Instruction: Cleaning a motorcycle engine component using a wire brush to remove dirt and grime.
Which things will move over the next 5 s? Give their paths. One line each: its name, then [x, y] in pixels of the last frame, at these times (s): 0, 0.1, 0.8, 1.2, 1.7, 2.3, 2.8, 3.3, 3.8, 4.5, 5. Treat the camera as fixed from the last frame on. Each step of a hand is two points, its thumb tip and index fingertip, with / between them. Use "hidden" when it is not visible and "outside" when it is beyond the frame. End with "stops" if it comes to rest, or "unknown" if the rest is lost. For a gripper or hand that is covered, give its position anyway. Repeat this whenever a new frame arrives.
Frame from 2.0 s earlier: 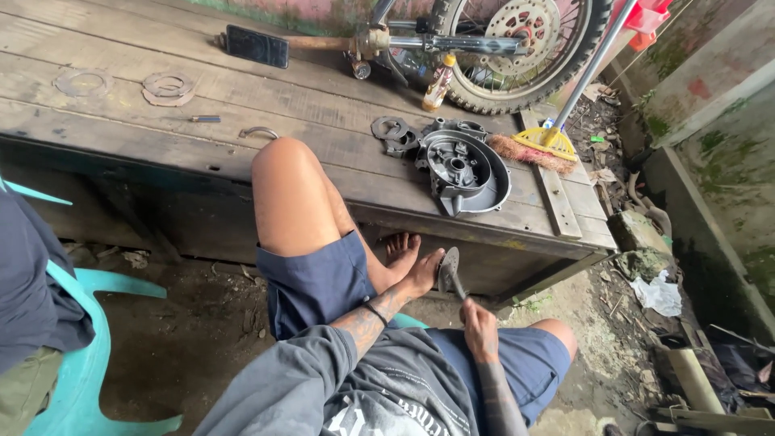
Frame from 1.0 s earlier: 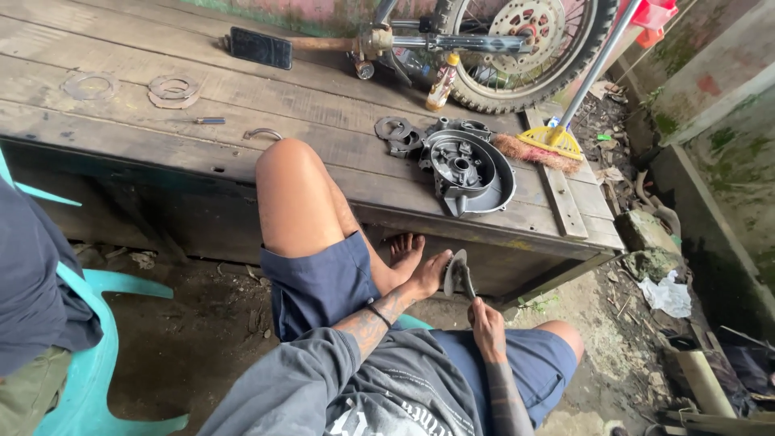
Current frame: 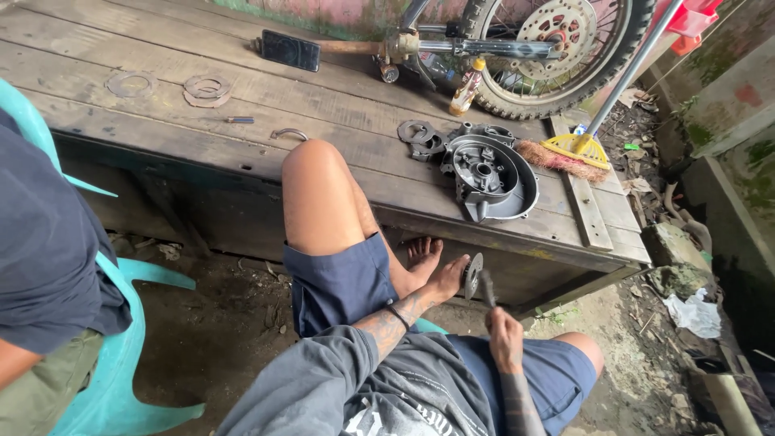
dark-handled wire brush: [488, 292] [491, 280] [500, 283] [491, 279] [482, 291] [487, 287] [504, 290] [504, 278] [505, 278] [499, 282] [500, 282]
left hand: [466, 253]/[471, 258] [467, 256]/[471, 258] [467, 253]/[472, 259] [466, 257]/[470, 256] [466, 260]/[469, 255] [467, 262]/[472, 254] [471, 265]/[477, 256] [471, 261]/[478, 256] [474, 261]/[478, 261] [474, 266]/[480, 273] [479, 259]/[483, 264]

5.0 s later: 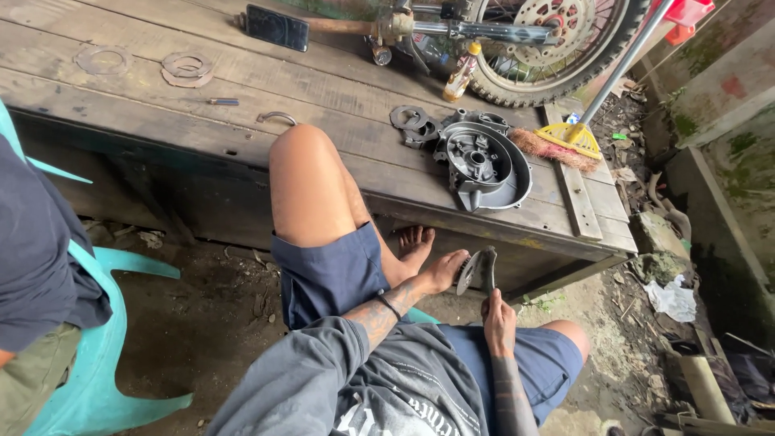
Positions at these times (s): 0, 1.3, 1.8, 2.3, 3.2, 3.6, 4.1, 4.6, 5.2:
dark-handled wire brush: [490, 274] [537, 295] [502, 270] [476, 287] [488, 270] [477, 284] [474, 286] [473, 287] [484, 275]
right hand: [497, 291]/[482, 315] [526, 304]/[509, 310] [507, 290]/[496, 315] [493, 299]/[489, 321] [494, 290]/[484, 314] [492, 294]/[484, 317] [485, 296]/[479, 320] [484, 299]/[479, 322] [490, 294]/[482, 320]

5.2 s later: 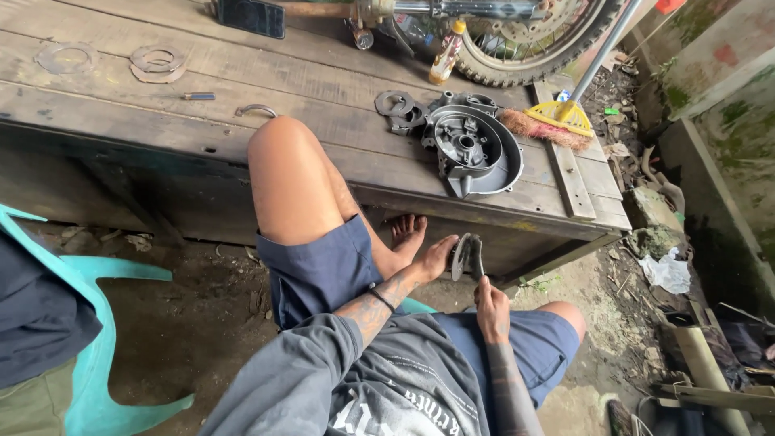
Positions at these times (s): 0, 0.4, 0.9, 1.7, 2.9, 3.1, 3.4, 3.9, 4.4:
round metal gear disc: [460, 256] [461, 259] [462, 258] [460, 261] [461, 260] [462, 258] [463, 262] [468, 261] [475, 270]
dark-handled wire brush: [478, 262] [467, 277] [468, 275] [466, 279] [479, 261] [475, 271] [476, 269] [475, 276] [485, 283]
left hand: [455, 234]/[459, 238] [457, 236]/[460, 239] [456, 236]/[460, 239] [456, 234]/[459, 237] [458, 235]/[462, 238] [452, 251]/[463, 238] [458, 248]/[463, 241] [458, 238]/[465, 239] [468, 248]/[474, 258]

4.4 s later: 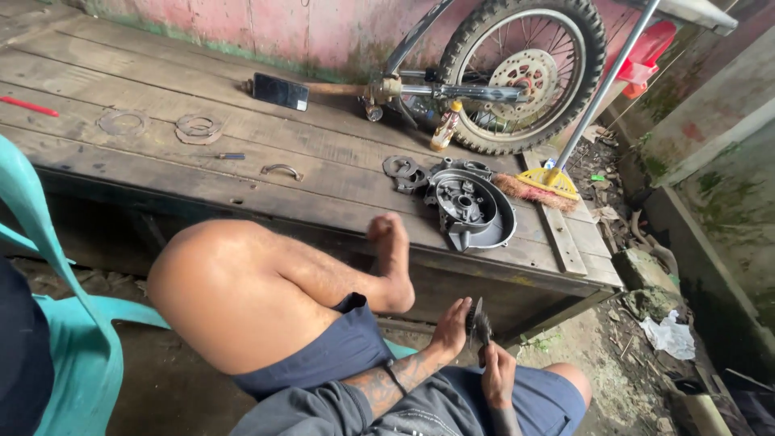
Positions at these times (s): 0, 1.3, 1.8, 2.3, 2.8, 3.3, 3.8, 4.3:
round metal gear disc: [475, 319] [461, 307] stops
dark-handled wire brush: [484, 332] [480, 310] [473, 312] [466, 327] [471, 319] [472, 304] [469, 313] [467, 327]
left hand: [468, 296]/[474, 307] [455, 286]/[454, 284] [452, 287]/[453, 284] [449, 291]/[452, 284] [455, 280]/[448, 284] [457, 281]/[450, 287] [450, 282]/[451, 287] [452, 288]/[452, 288]
right hand: [493, 339]/[484, 364] [484, 324]/[480, 354] [480, 327]/[475, 356] [476, 332]/[472, 361] [477, 325]/[470, 357] [478, 322]/[471, 354] [476, 330]/[474, 357] [477, 332]/[475, 358]

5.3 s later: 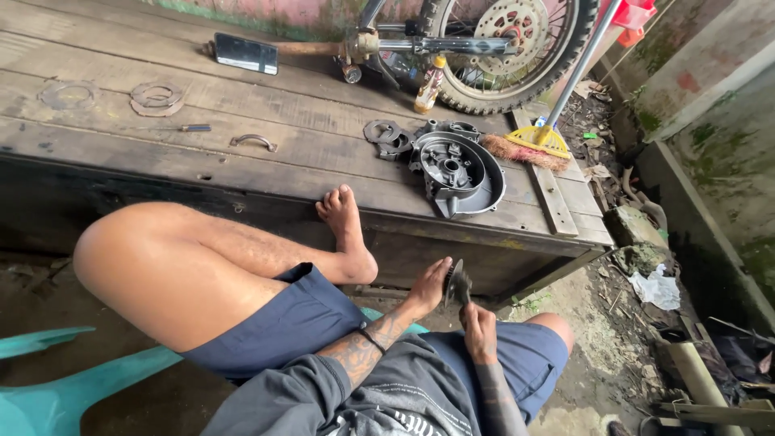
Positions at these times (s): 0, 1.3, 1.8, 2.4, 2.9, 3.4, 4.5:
dark-handled wire brush: [463, 292] [476, 283] [468, 287] [468, 273] [466, 274] [466, 280] [466, 268]
left hand: [450, 251]/[446, 258] [459, 261]/[462, 276] [456, 257]/[450, 262] [450, 258]/[454, 274] [450, 257]/[452, 268] [451, 260]/[453, 269] [442, 256]/[442, 266]

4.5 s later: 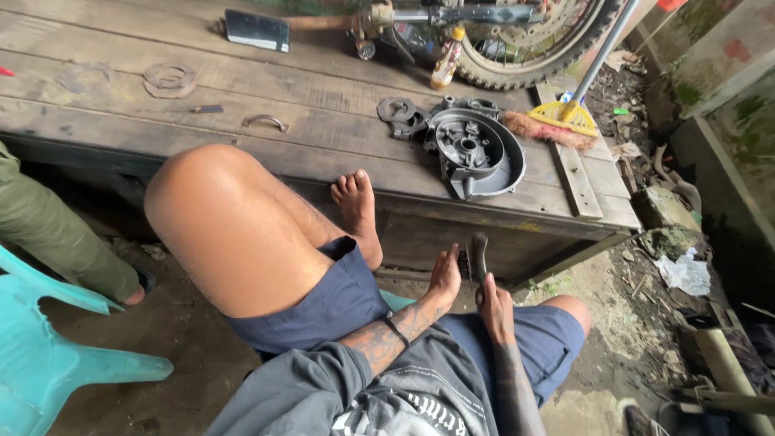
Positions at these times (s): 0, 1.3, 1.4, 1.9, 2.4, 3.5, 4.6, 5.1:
dark-handled wire brush: [481, 257] [479, 265] [483, 279] [482, 283] [480, 270] [489, 269] [480, 285] [477, 280]
left hand: [455, 244]/[456, 254] [453, 249]/[462, 256] [455, 248]/[462, 259] [450, 241]/[454, 253] [451, 239]/[451, 253] [470, 249]/[466, 263] [459, 250]/[460, 251] [449, 245]/[447, 246]

